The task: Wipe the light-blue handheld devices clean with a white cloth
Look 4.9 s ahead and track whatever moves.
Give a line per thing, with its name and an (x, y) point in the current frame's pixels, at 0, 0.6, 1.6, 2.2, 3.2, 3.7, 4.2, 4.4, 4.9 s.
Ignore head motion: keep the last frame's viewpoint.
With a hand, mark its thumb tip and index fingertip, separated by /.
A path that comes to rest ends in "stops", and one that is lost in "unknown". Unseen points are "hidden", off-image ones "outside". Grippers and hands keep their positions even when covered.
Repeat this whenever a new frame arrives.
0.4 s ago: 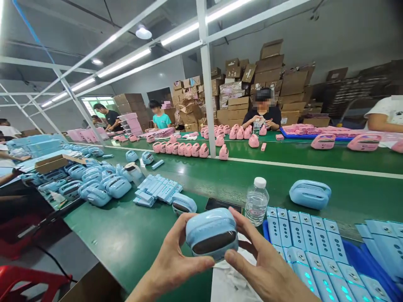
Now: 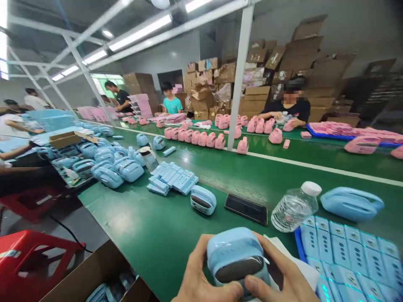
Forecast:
light-blue Mickey speaker: (238, 262) (195, 243) (185, 239) stops
white wiping cloth: (277, 256) (250, 268) (238, 239) (243, 235) hidden hidden (233, 237) (230, 234) (224, 237)
clear plastic bottle with white cap: (294, 208) (294, 208) (294, 208) (294, 208) (294, 208) (294, 208) (288, 201) (270, 207) (273, 212)
small green and white block: hidden (235, 243) hidden hidden (183, 209) (168, 196) stops
left hand: (247, 294)/(226, 247) (189, 236)/(181, 228) (233, 252)/(225, 239) (238, 232)/(240, 234) unknown

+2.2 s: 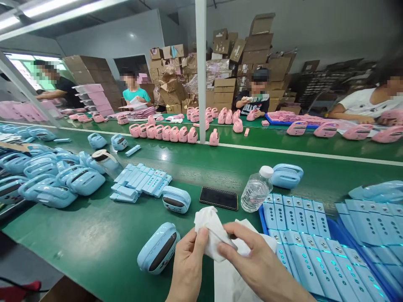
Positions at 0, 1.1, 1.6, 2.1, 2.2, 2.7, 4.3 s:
white wiping cloth: (213, 232) hidden hidden (204, 236) (201, 234) (195, 238) (230, 251)
clear plastic bottle with white cap: (256, 190) (256, 190) (256, 190) (253, 188) (238, 197) (241, 200) (257, 204)
small green and white block: hidden (155, 215) (138, 204) stops
right hand: (221, 241)/(221, 236) (158, 213)/(156, 217) (238, 161)/(246, 153) (242, 194)/(250, 179) (241, 206)/(236, 181) (244, 207)/(218, 194) (225, 246)/(224, 238)

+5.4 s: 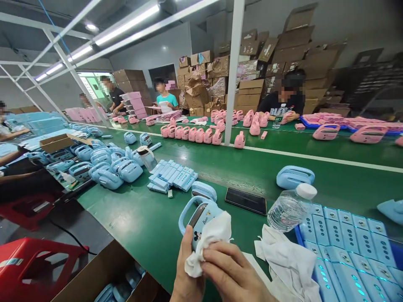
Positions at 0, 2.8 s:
light-blue Mickey speaker: (200, 220) (214, 157)
white wiping cloth: (211, 239) outside
left hand: (189, 224)/(208, 224) (336, 274)/(356, 278)
right hand: (215, 278)/(203, 266) outside

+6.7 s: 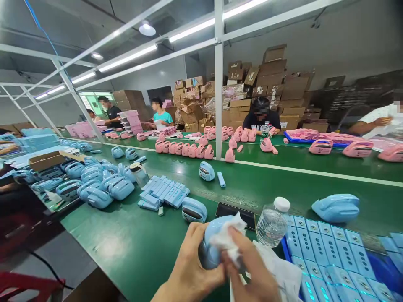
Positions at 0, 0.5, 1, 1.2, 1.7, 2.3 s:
light-blue Mickey speaker: (216, 241) (210, 263) (225, 269) (228, 268) (223, 280) (224, 281)
white wiping cloth: (229, 237) (233, 257) outside (255, 259) (260, 274) (261, 275)
left hand: (218, 262)/(221, 232) (207, 249)/(213, 251) (194, 259)/(206, 236) (205, 278)/(210, 233) outside/(217, 243) outside/(221, 252)
right hand: (226, 259)/(223, 237) (231, 278)/(224, 249) (259, 278)/(240, 253) (253, 272)/(241, 248) (243, 292)/(245, 246) outside/(240, 249)

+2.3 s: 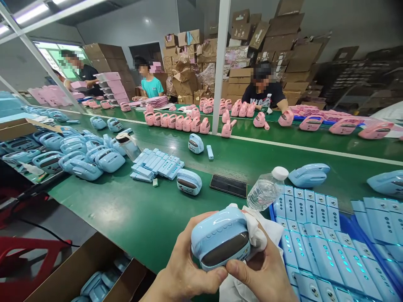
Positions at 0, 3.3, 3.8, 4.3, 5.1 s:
light-blue Mickey speaker: (221, 240) hidden hidden hidden (73, 178)
light-blue Mickey speaker: (309, 174) (309, 174) (291, 169) (396, 201) (242, 236)
white wiping cloth: (254, 232) (333, 217) (300, 168) outside (302, 267)
left hand: (226, 270)/(217, 215) (213, 169)/(215, 160) unknown
right hand: (232, 258)/(234, 212) (330, 183)/(333, 203) (296, 145)/(297, 153) outside/(394, 150) (274, 264)/(272, 247)

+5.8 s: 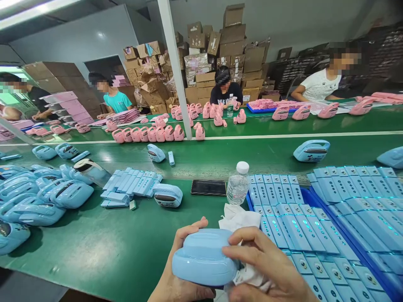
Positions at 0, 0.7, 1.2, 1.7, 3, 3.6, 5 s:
light-blue Mickey speaker: (205, 258) (195, 256) (193, 248) (193, 249) (200, 250) (202, 242) (199, 232)
white wiping cloth: (249, 275) (217, 273) (213, 265) (213, 265) (215, 260) (217, 241) (226, 231)
left hand: outside/(193, 232) (192, 280)/(193, 255) (190, 270)/(192, 247) (192, 272)/(193, 251) (202, 273)/(190, 239) (203, 264)/(191, 232) (199, 253)/(185, 220)
right hand: (236, 279)/(229, 252) (210, 273)/(200, 265) (206, 260)/(198, 254) (206, 261)/(198, 253) (224, 251)/(217, 245) (219, 239)/(218, 232) (225, 225)/(220, 217)

